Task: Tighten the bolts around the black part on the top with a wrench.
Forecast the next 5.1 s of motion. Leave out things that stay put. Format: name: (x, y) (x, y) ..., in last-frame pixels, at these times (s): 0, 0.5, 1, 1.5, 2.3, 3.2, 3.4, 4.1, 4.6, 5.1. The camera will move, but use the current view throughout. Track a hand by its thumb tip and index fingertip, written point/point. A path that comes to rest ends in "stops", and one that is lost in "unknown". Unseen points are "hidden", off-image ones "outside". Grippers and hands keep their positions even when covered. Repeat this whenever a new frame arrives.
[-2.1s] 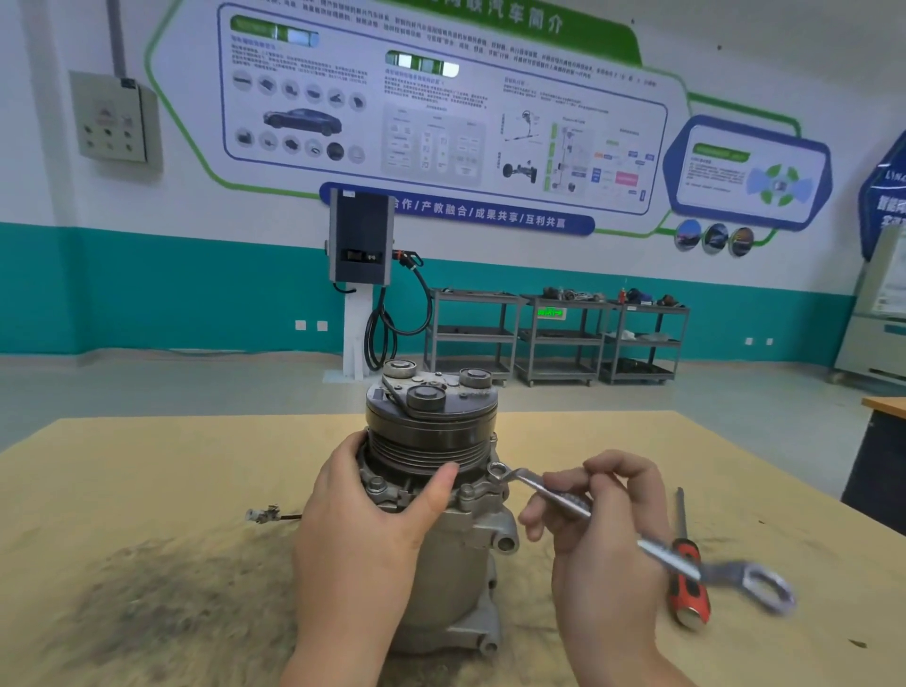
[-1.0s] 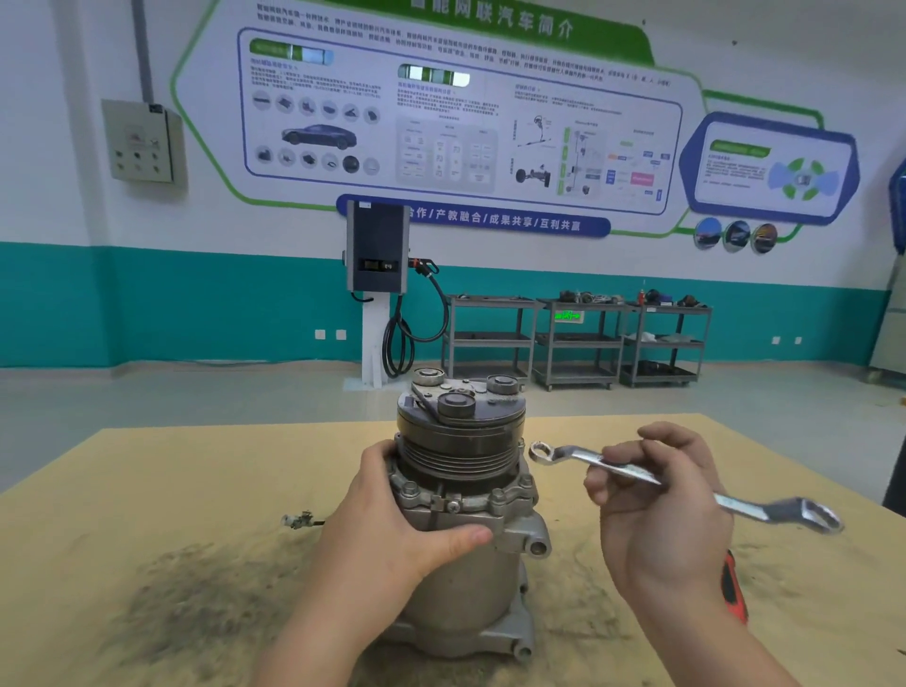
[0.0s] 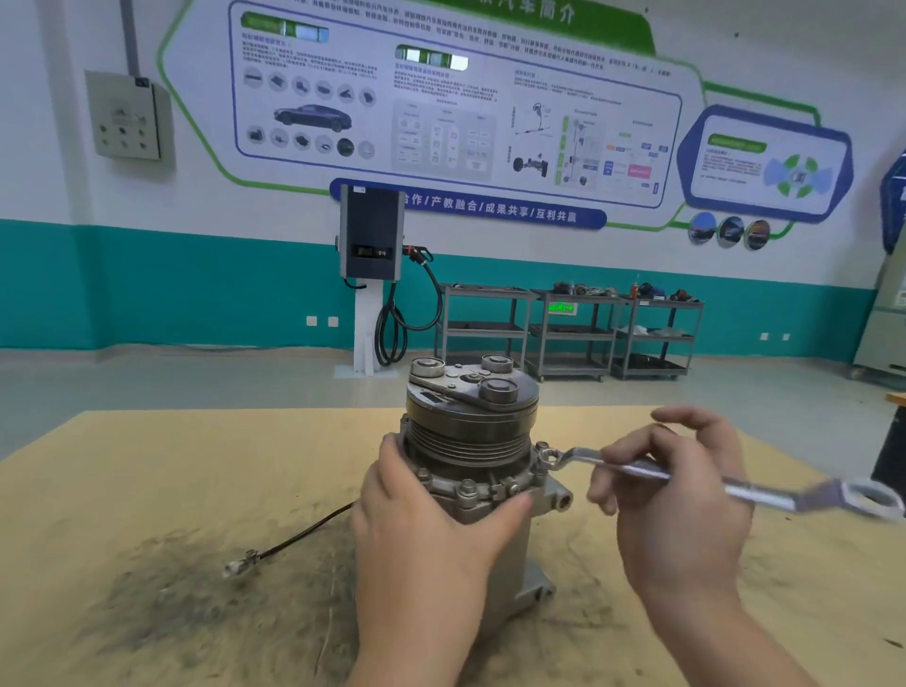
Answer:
silver double-ended ring wrench: (708, 484) (622, 429) (693, 479) (695, 490) (708, 540) (695, 436) (677, 462) (702, 511) (676, 473) (690, 446)
metal compressor with black pulley: (470, 501) (472, 505) (476, 506) (491, 505) (488, 513) (491, 509) (488, 503) (482, 509) (473, 504) (482, 514)
left hand: (534, 499)/(396, 420) (507, 512)/(382, 399) (503, 508)/(389, 395) (566, 513)/(400, 405) (506, 512)/(441, 425) (540, 521)/(409, 406) (508, 526)/(437, 407) (509, 522)/(407, 420) (549, 524)/(404, 453) (532, 524)/(429, 457)
right hand: (646, 444)/(649, 413) (585, 417)/(578, 403) (635, 440)/(637, 425) (653, 457)/(652, 441) (619, 473)/(605, 482) (653, 417)/(659, 409) (622, 445)/(632, 444) (628, 463)/(615, 478) (612, 440)/(612, 426) (636, 417)/(635, 403)

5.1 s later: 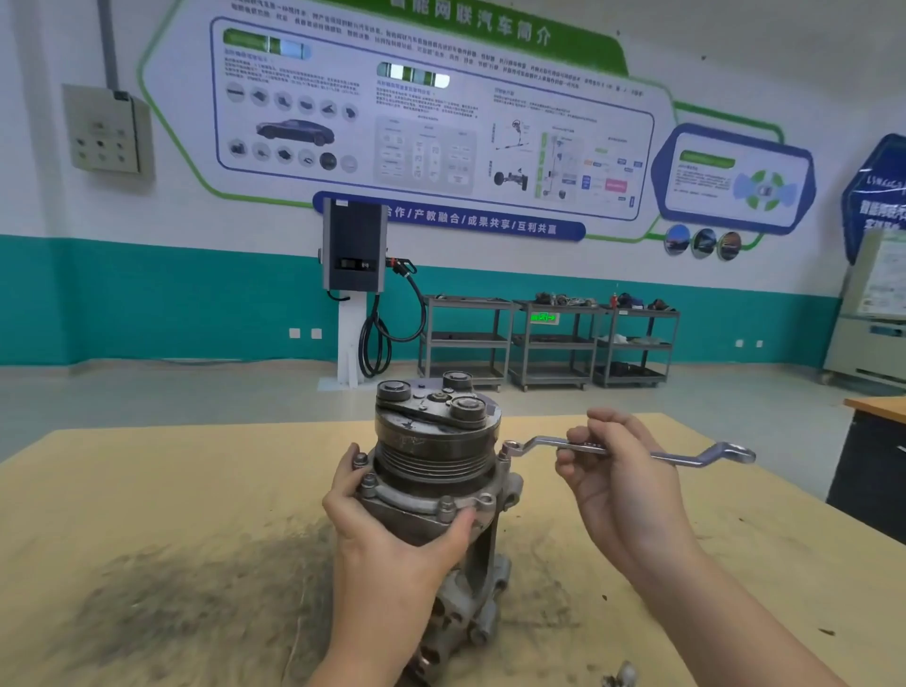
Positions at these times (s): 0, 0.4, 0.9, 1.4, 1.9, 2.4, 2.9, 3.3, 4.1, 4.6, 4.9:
silver double-ended ring wrench: (630, 453) (609, 448) (587, 441) (612, 497) (592, 439) (599, 466) (579, 423) (539, 411) (509, 407) (588, 431) (543, 410)
left hand: (482, 530)/(387, 469) (421, 502)/(360, 422) (437, 522)/(348, 420) (445, 505)/(351, 422) (442, 494)/(349, 416) (441, 502)/(352, 417) (438, 509)/(355, 414) (441, 506)/(355, 414) (443, 502)/(352, 412) (442, 501)/(350, 414) (432, 503)/(351, 418)
right hand: (584, 427)/(582, 414) (570, 421)/(568, 411) (546, 424)/(540, 413) (561, 447)/(551, 446) (558, 419)/(550, 406) (558, 444)/(549, 439) (547, 401)/(541, 394) (511, 401)/(491, 391) (478, 384)/(479, 383) (561, 400)/(552, 399) (519, 385)/(509, 384)

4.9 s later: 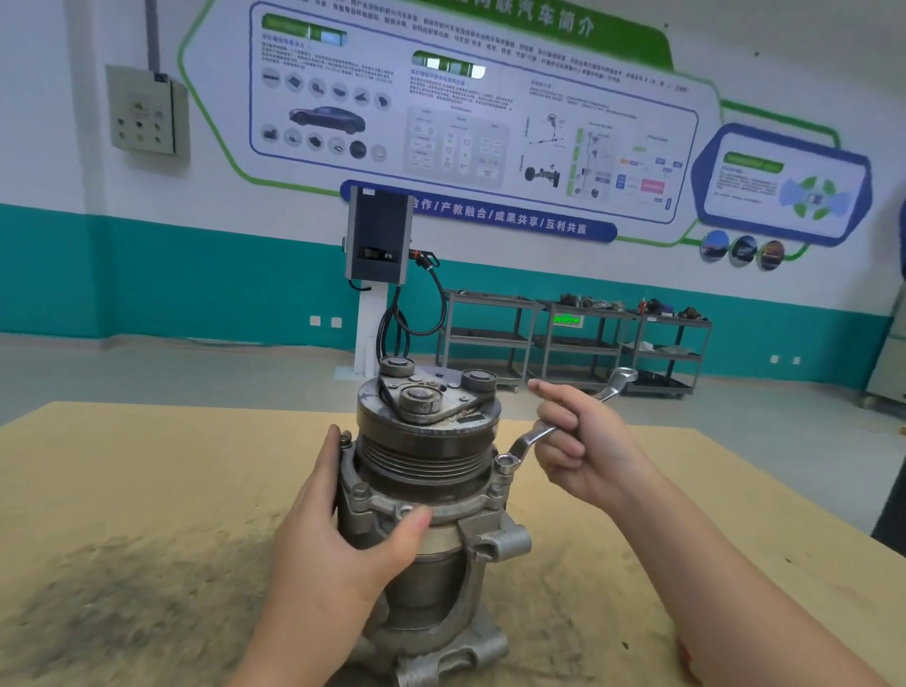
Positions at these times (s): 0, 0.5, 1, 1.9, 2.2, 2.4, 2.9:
silver double-ended ring wrench: (566, 418) (651, 508) (638, 434) (620, 448) (696, 409) (649, 428) (608, 448)
metal compressor with black pulley: (425, 527) (429, 519) (433, 528) (432, 524) (433, 514) (436, 511) (446, 506)
left hand: (426, 522)/(342, 413) (413, 535)/(348, 412) (420, 506)/(355, 417) (416, 525)/(348, 410) (478, 513)/(333, 427) (533, 528)/(388, 467) (460, 497)/(417, 401)
right hand: (539, 387)/(528, 385) (620, 430)/(604, 439) (599, 407)/(597, 397) (572, 425)/(574, 404) (638, 374)/(643, 359) (581, 392)/(583, 390) (559, 429)/(560, 419)

